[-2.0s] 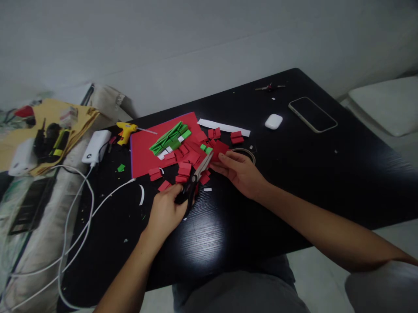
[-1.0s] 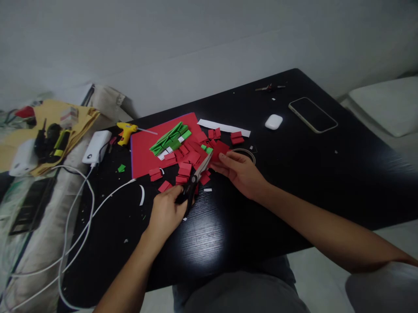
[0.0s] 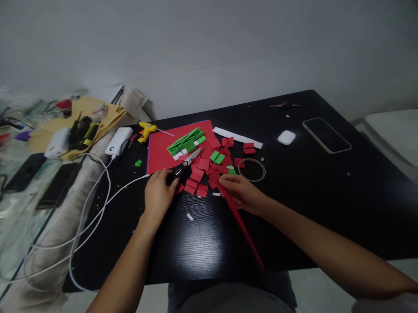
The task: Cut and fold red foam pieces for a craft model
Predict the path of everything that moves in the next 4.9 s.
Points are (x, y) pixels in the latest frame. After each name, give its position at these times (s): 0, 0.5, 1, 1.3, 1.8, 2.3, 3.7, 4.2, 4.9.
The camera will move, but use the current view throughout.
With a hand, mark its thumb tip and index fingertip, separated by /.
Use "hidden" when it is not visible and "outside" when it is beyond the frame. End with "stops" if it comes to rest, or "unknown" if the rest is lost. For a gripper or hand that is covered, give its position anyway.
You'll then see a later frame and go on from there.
long red foam strip: (238, 217) (217, 218) (220, 226) (222, 226) (220, 228) (220, 226) (196, 198) (182, 189) (183, 186)
left hand: (177, 178)/(174, 174) (184, 177)/(185, 177) (206, 190)/(206, 196) (207, 190)/(207, 197) (207, 191)/(208, 198) (205, 190)/(205, 198) (193, 183)/(193, 188) (173, 172)/(173, 179) (190, 180)/(191, 191)
right hand: (218, 180)/(222, 189) (211, 187)/(218, 196) (210, 191)/(212, 198) (210, 191)/(215, 199) (210, 189)/(214, 194) (210, 191)/(214, 202) (208, 203)/(214, 211) (208, 203)/(213, 210) (209, 198)/(213, 206)

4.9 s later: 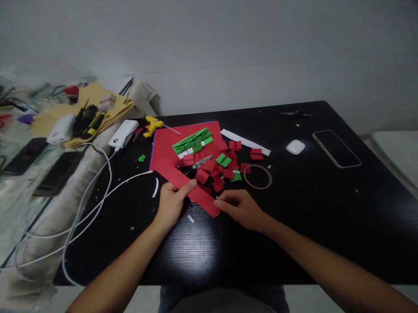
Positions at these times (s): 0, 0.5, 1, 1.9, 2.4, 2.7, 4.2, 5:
long red foam strip: (187, 186) (180, 183) (198, 199) (183, 188) (207, 206) (210, 209) (221, 219) (216, 216)
left hand: (195, 181)/(194, 192) (175, 168)/(174, 173) (197, 182)/(195, 189) (177, 171)/(176, 179) (203, 187)/(201, 193) (190, 177)/(188, 183) (208, 187)/(208, 202) (210, 189)/(209, 202)
right hand: (213, 202)/(215, 210) (213, 201)/(216, 211) (218, 199)/(222, 203) (222, 209)/(225, 211) (214, 211)/(220, 215) (215, 211)/(222, 215) (216, 194)/(218, 201) (217, 190)/(216, 198)

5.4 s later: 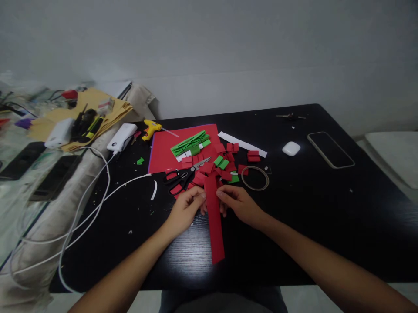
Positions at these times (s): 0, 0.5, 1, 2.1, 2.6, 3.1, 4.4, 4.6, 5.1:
left hand: (208, 193)/(207, 203) (211, 194)/(209, 203) (213, 198)/(208, 208) (212, 197)/(214, 212) (213, 198)/(215, 211) (213, 198)/(214, 213) (212, 197)/(220, 212) stops
right hand: (215, 192)/(214, 200) (213, 196)/(215, 197) (212, 199)/(216, 198) (212, 201)/(215, 199) (214, 199)/(215, 200) (214, 198)/(215, 198) (212, 203)/(214, 200) stops

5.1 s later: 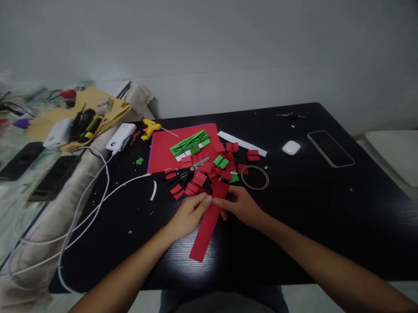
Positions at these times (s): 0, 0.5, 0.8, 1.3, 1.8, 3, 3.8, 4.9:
long red foam strip: (209, 221) (206, 219) (204, 221) (202, 221) (201, 219) (204, 216) (209, 209) (215, 196)
left hand: (213, 197)/(221, 212) (214, 198)/(219, 214) (215, 198)/(217, 211) (215, 199)/(214, 209) (216, 201)/(214, 209) (219, 210)/(215, 215) (219, 209)/(214, 212) (221, 212)/(218, 208)
right hand: (212, 202)/(214, 200) (213, 201)/(216, 201) (213, 202)/(214, 202) (213, 200)/(214, 203) (214, 198)/(214, 201) (220, 187)/(222, 193) (223, 183)/(225, 188) (222, 183)/(223, 184)

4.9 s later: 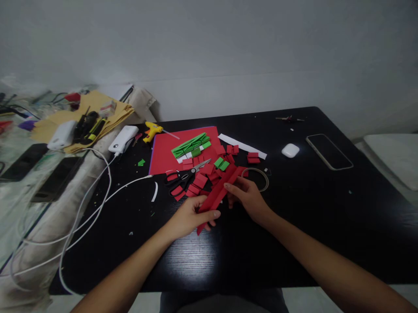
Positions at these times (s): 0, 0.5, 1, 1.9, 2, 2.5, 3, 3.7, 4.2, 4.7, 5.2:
right hand: (223, 185)/(224, 186) (217, 193)/(219, 196) (219, 192)/(221, 193) (222, 189)/(224, 186) (224, 186)/(225, 183) (232, 177)/(234, 178) (233, 173)/(235, 176) (220, 190)/(220, 186) (220, 190)/(219, 185) (225, 181)/(224, 181) (225, 182)/(223, 181)

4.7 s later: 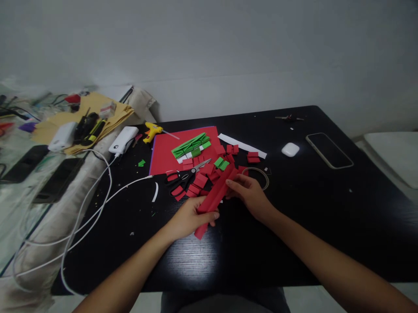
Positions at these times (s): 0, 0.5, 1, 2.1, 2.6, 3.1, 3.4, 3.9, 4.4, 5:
long red foam strip: (215, 199) (215, 199) (213, 203) (201, 220) (195, 231) (193, 226) (192, 228) (191, 235) (190, 233) (193, 241)
left hand: (220, 215)/(217, 211) (221, 214)/(217, 211) (221, 211)/(217, 214) (218, 208)/(214, 213) (215, 202)/(215, 207) (215, 201)/(212, 206) (216, 202)/(213, 206) (216, 201)/(213, 208) stops
right hand: (226, 181)/(224, 181) (226, 181)/(224, 181) (225, 183)/(223, 184) (222, 187)/(225, 187) (214, 203)/(218, 202) (214, 201)/(218, 201) (215, 201)/(217, 202) (215, 202)/(217, 204) (215, 203)/(216, 196) (215, 202)/(216, 198)

